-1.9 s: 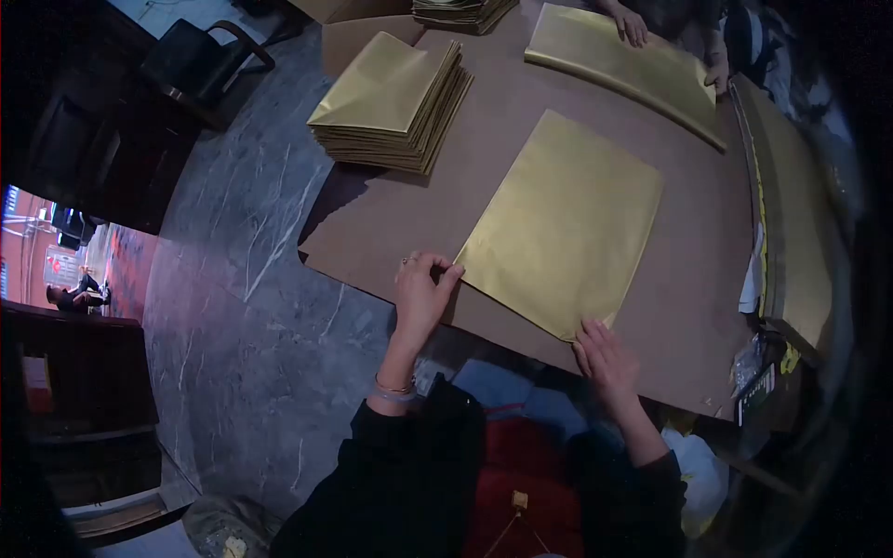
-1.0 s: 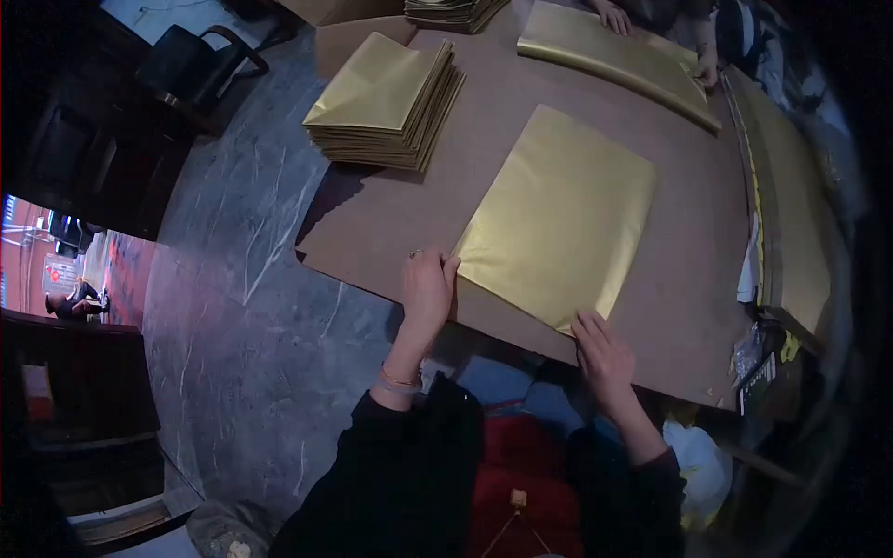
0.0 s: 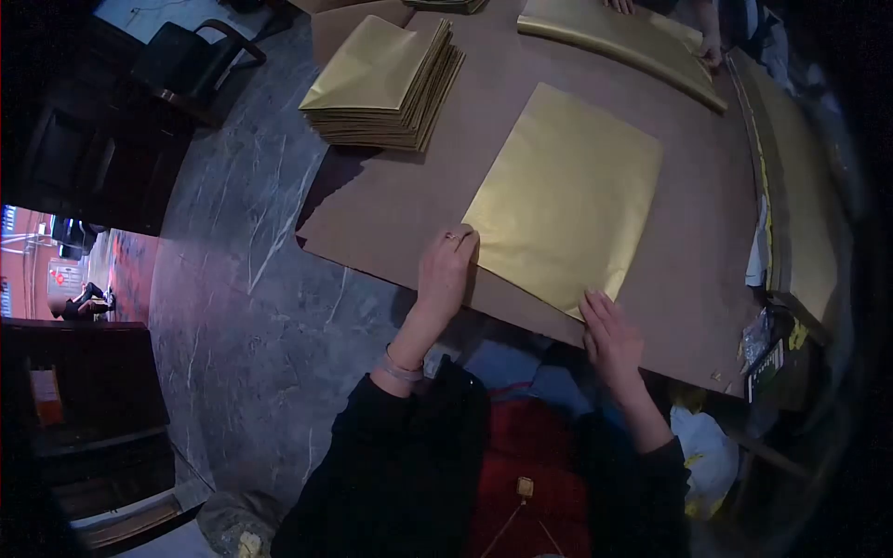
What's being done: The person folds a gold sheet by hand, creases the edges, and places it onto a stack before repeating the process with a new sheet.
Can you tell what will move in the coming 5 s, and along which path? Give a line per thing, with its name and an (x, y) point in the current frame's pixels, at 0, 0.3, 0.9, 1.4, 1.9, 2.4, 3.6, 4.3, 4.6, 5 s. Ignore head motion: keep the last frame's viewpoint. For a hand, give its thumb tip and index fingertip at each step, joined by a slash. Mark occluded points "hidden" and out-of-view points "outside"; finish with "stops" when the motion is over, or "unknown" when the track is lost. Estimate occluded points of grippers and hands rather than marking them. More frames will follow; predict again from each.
gold paper sheet: (565, 198) (566, 199) (570, 199) (572, 198) (574, 201) (570, 231) (587, 233) stops
left hand: (467, 253)/(476, 235) (509, 261)/(479, 235) (553, 291)/(485, 231) (549, 287)/(484, 232) (474, 241)/(458, 232) (474, 253)/(491, 256) (510, 268)/(505, 234) (507, 267)/(493, 244) stops
right hand: (591, 330)/(585, 302) (593, 338)/(589, 308) (639, 256)/(636, 227) (661, 176)/(661, 150) (631, 293)/(620, 266) (627, 280)/(616, 247) (652, 274)/(655, 252) (650, 293)/(652, 278) (645, 303)/(646, 286) (645, 303)/(647, 281)

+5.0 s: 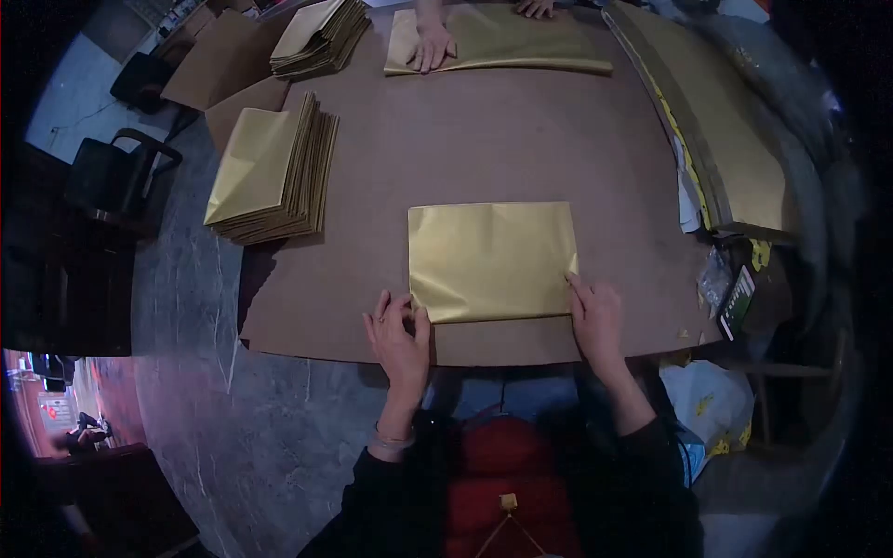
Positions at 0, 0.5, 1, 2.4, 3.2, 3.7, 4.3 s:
left hand: (421, 313)/(409, 298) (421, 310)/(411, 298) (460, 315)/(452, 291) (481, 349)/(486, 312) (457, 350)/(456, 310) (472, 345)/(473, 306) (449, 315)/(439, 281)
right hand: (575, 298)/(570, 277) (576, 295)/(573, 272) (576, 296)/(576, 272) (543, 343)/(546, 304) (560, 229)/(571, 201) (522, 304)/(532, 265) (489, 312)/(503, 270)

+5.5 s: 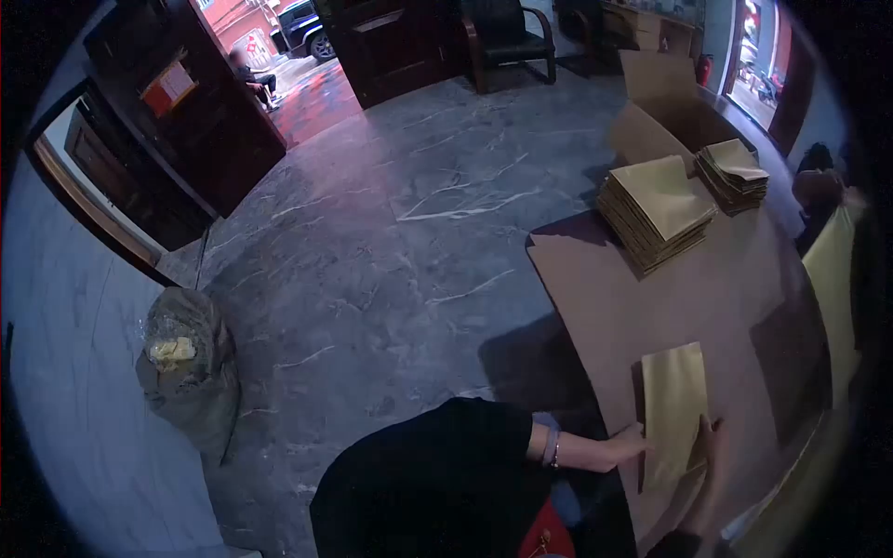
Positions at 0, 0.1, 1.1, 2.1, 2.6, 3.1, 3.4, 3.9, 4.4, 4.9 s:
gold paper sheet: (674, 412) (678, 416) (664, 181) (659, 193) (677, 204) stops
left hand: (656, 448)/(649, 439) (663, 445)/(652, 424) (632, 158)/(632, 160) (620, 171)/(615, 170) (651, 187)/(656, 168) (738, 516)/(754, 518) outside outside/(742, 557) (752, 556)/(754, 551) (757, 553)/(756, 546)
right hand: (707, 419)/(715, 421) (700, 432)/(704, 441) (680, 476)/(686, 469) (677, 475)/(684, 468) (674, 478)/(682, 471) outside outside unknown

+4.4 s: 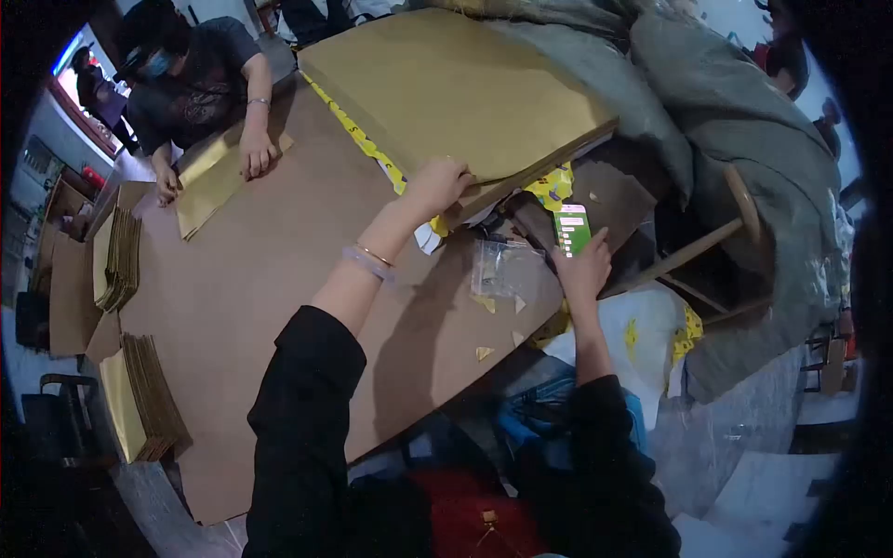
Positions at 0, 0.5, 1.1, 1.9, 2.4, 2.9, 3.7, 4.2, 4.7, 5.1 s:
gold paper sheet: (458, 91) (457, 92) (452, 85) (439, 87) (440, 82) (443, 83) (451, 85) (453, 85) (454, 78) (442, 57)
smartphone: (573, 237) (563, 241) (553, 261) stops
left hand: (469, 179)/(465, 174) (465, 171)/(457, 173) (467, 175)/(458, 173) (463, 169)/(462, 172) (463, 167)/(460, 171) (463, 166)/(461, 162) (445, 182)/(450, 164) (458, 181)/(458, 165) (451, 161)/(455, 154) (417, 98)/(422, 87)
right hand: (555, 252)/(606, 228) (546, 250)/(599, 227) (487, 185)/(488, 168) (477, 181)/(480, 175) (479, 180)/(485, 172) (481, 183)/(480, 178) (478, 182)/(475, 174) (474, 172)/(479, 154) (495, 180)/(496, 161) (465, 214)/(464, 188)

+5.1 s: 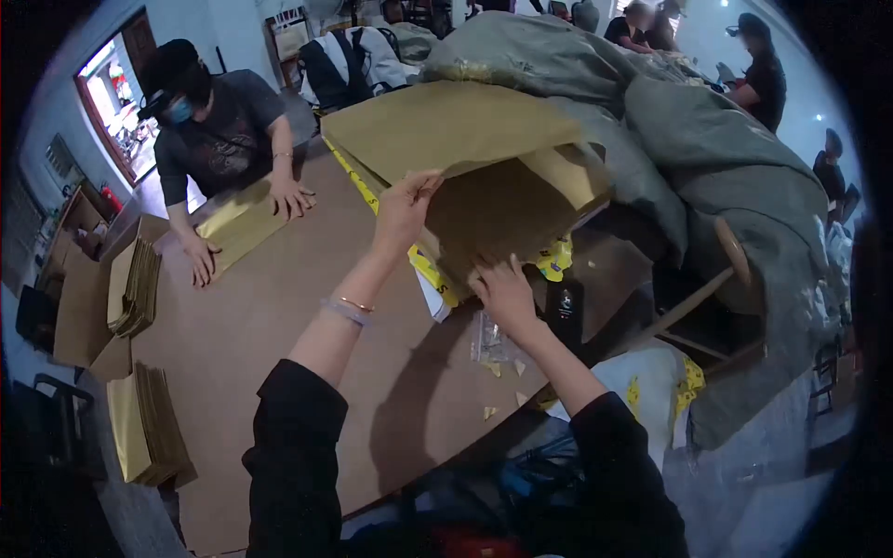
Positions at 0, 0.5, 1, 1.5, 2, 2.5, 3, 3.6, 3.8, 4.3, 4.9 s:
gold paper sheet: (453, 133) (408, 318) (282, 494) (276, 492) (284, 464) (275, 457) (196, 531) (255, 416) (283, 412) (303, 437) (307, 459)
left hand: (434, 181)/(439, 171) (325, 479)/(331, 470) outside (155, 514)/(161, 506) (223, 544)/(237, 531) (236, 549)/(238, 540) (123, 555)/(94, 524) (181, 449)/(168, 434) (206, 456)/(199, 444) (262, 552)/(240, 529) (219, 527)/(234, 517)
right hand: (474, 286)/(473, 262) (520, 303)/(518, 281) (452, 444)/(438, 433) (421, 414)/(430, 411) (395, 397)/(405, 393) (451, 418)/(443, 413) (506, 335)/(498, 299) (341, 304)/(345, 311) (386, 315)/(387, 323) (467, 456)/(467, 435) (480, 461)/(486, 407)

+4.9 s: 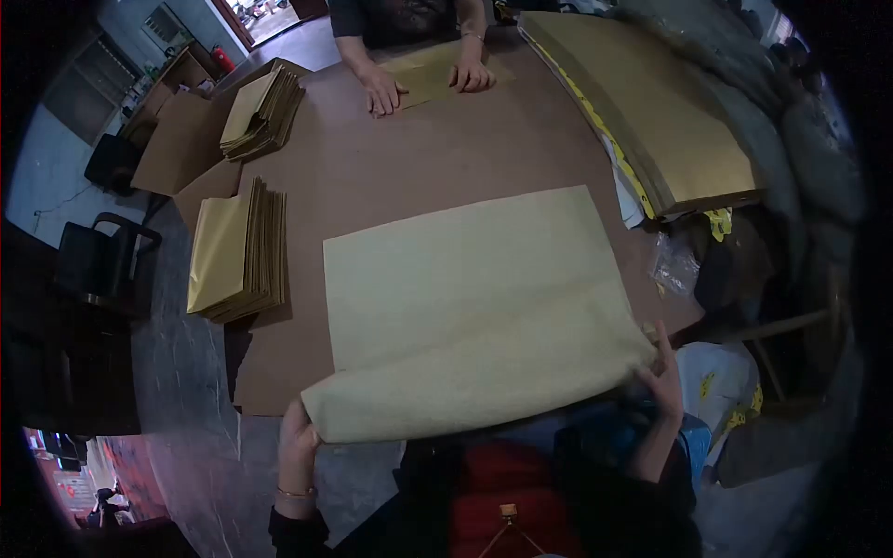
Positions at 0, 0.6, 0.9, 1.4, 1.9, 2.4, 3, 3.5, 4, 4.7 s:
left hand: (302, 385)/(326, 376) (299, 365)/(328, 349) (331, 329)/(356, 325) (339, 339)/(333, 360) (337, 326)/(333, 340) (338, 324)/(333, 336) (337, 322)/(332, 336) (332, 325)/(328, 336) (338, 324)/(333, 336) (339, 322)/(335, 335)
right hand: (651, 367)/(659, 320) (674, 276)/(657, 261) (617, 236)/(613, 241) (610, 241)/(619, 246) (602, 230)/(613, 238) (602, 229)/(613, 235) stops

